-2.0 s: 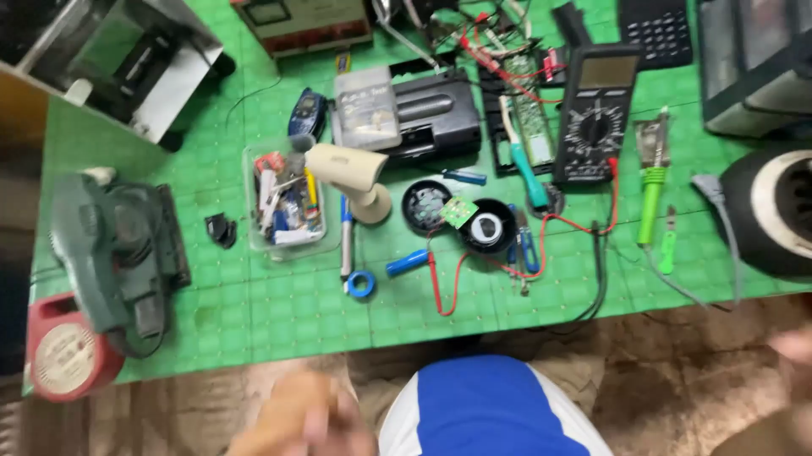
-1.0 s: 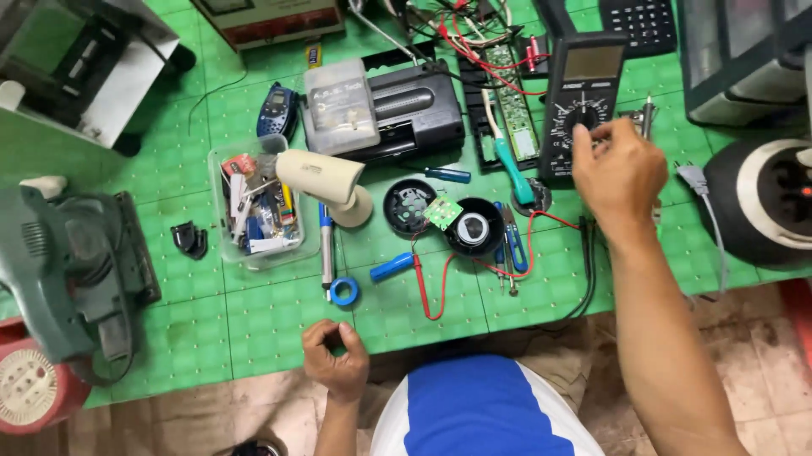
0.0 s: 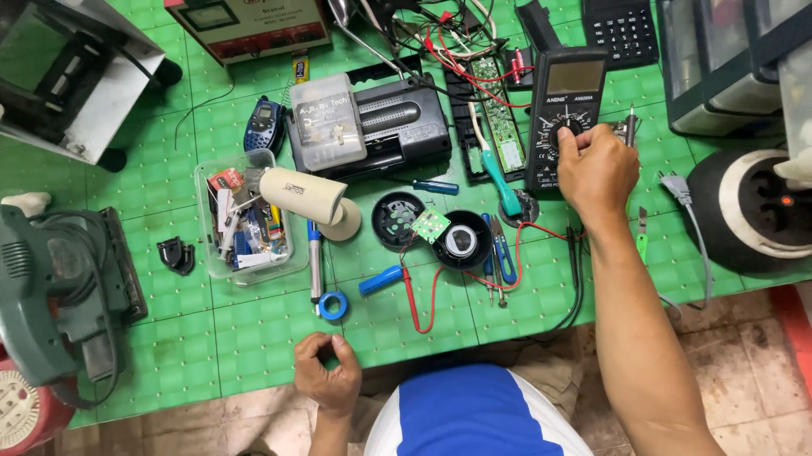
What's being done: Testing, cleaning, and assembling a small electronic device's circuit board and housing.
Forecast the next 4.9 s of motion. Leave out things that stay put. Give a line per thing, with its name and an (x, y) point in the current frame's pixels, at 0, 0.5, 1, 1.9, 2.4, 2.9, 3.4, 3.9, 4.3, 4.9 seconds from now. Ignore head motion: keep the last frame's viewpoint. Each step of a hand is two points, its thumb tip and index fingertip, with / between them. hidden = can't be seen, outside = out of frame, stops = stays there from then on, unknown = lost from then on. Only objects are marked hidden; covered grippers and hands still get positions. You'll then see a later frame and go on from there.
red multimeter probe: (410, 291) (410, 291) (410, 291) (410, 291) (410, 291) (415, 289) (405, 295) (401, 302) (376, 323) (377, 325)
black multimeter probe: (572, 250) (572, 250) (572, 250) (575, 255) (599, 270) (541, 277) (520, 266) (535, 259) (608, 190) (596, 131)
left hand: (333, 338)/(327, 339) (333, 338)/(327, 339) (332, 338)/(328, 339) (333, 343)/(329, 342) (401, 326)/(389, 327) (412, 300)/(404, 297) (393, 308)/(391, 291) (394, 313)/(396, 296) (382, 321)/(380, 306) (383, 319)/(388, 316)
right hand: (564, 131)/(579, 151) (564, 130)/(577, 150) (567, 129)/(576, 150) (575, 264)/(588, 267) (592, 276)/(598, 270) (535, 294)/(554, 275) (515, 288)/(513, 278) (530, 277)/(515, 268) (595, 207)/(583, 190) (566, 146)/(571, 123)

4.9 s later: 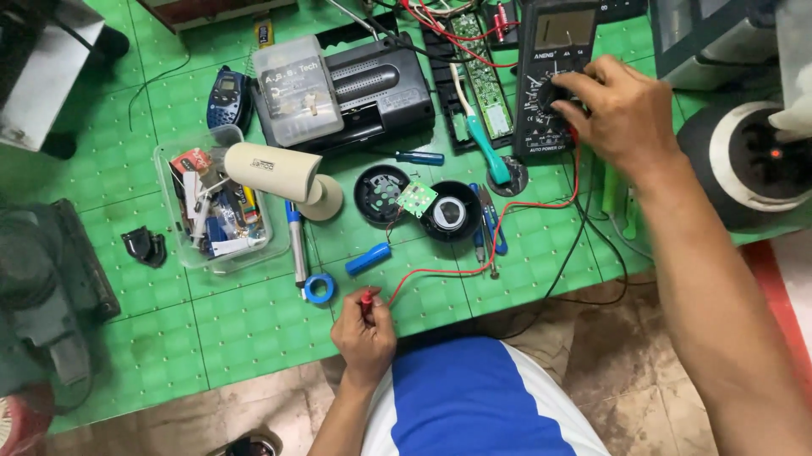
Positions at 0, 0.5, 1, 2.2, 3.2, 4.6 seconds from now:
red multimeter probe: (367, 304) (368, 300) (367, 301) (361, 303) (362, 304) (347, 286)
black multimeter probe: (586, 86) hidden hidden (574, 59) (583, 64) hidden
left hand: (372, 297)/(378, 294) (372, 299)/(376, 292) (370, 299)/(375, 292) (365, 300)/(371, 295) (365, 301)/(370, 294) (338, 300)/(347, 282)
right hand: (555, 104)/(560, 78) (552, 107)/(556, 84) (551, 106)/(559, 83) (554, 100)/(581, 85) (555, 94)/(570, 89) unknown

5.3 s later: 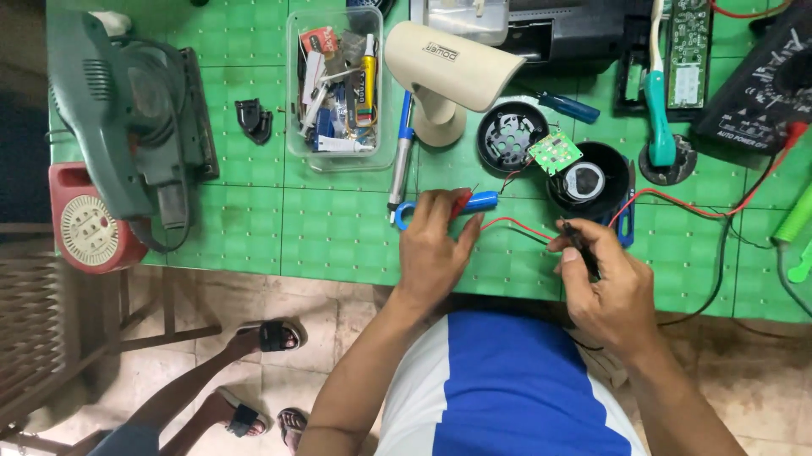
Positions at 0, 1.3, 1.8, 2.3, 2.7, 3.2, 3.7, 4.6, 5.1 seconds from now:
red multimeter probe: (458, 206) (471, 188) (456, 221) (481, 172) (487, 156) stops
black multimeter probe: (579, 244) (594, 233) (605, 243) (625, 195) (600, 183) stops
left hand: (481, 214)/(466, 194) (465, 197)/(463, 191) (460, 220)/(463, 209) (488, 172)/(493, 153) (497, 151)/(505, 139) (497, 152)/(509, 143) (495, 150)/(513, 146) stops
right hand: (569, 247)/(560, 225) (585, 241)/(585, 238) (606, 248)/(598, 233) (627, 192)/(618, 181) (586, 172)/(582, 169) (585, 164)/(580, 164) stops

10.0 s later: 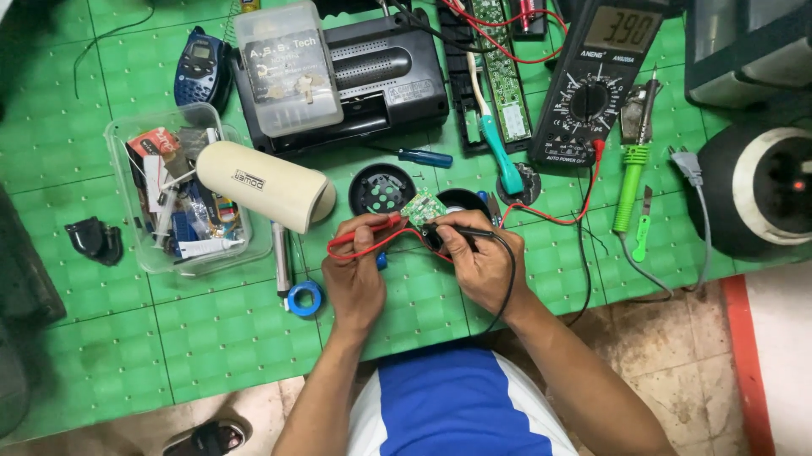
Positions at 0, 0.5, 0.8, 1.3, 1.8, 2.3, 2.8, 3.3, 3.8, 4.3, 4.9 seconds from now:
red multimeter probe: (365, 231) (365, 231) (366, 231) (368, 230) (367, 231) (368, 232) (368, 231) (368, 231) (367, 232) (368, 232) (370, 280)
black multimeter probe: (459, 229) (459, 229) (460, 231) (461, 230) (460, 230) (461, 231) (461, 230) (461, 231) (460, 230) (462, 230) (496, 268)
left hand: (355, 225)/(379, 223) (356, 226)/(379, 222) (356, 225)/(380, 222) (357, 225)/(382, 221) (362, 225)/(386, 222) (364, 223)/(389, 221) (361, 223)/(386, 222) (362, 223)/(387, 223) (361, 223)/(386, 222) (363, 224)/(388, 223) (383, 286)/(385, 255)
right hand: (443, 223)/(436, 220) (442, 223)/(436, 220) (443, 223)/(436, 220) (442, 221)/(434, 219) (443, 221)/(437, 220) (442, 223)/(436, 219) (443, 222)/(436, 219) (443, 222)/(435, 220) (444, 223)/(437, 221) (444, 224)/(438, 221) (471, 248)/(465, 239)

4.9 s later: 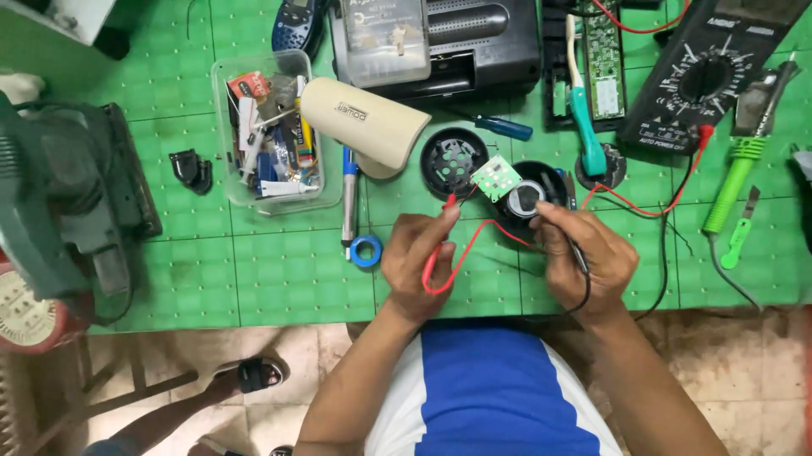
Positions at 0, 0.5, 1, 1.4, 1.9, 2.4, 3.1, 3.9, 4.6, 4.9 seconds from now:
red multimeter probe: (439, 236) (447, 302) (425, 300) (421, 293) (427, 288) (430, 286) (437, 282) stops
black multimeter probe: (570, 243) (668, 292) (690, 325) (719, 305) (770, 150) (781, 83) (801, 83) (790, 62) (793, 71) (807, 71)
left hand: (451, 242)/(457, 213) (452, 319)/(463, 301) (430, 331)/(442, 300) (434, 308)/(439, 295) (439, 301)/(444, 290) (438, 300)/(447, 290) stops
right hand: (545, 220)/(540, 210) (643, 292)/(651, 271) (658, 316)/(676, 305) (671, 304)/(682, 289) (726, 138)/(742, 126) (716, 84)/(734, 70) (728, 87)/(723, 69) (720, 73)/(740, 69) (725, 70)/(720, 63) (726, 92)/(720, 76)

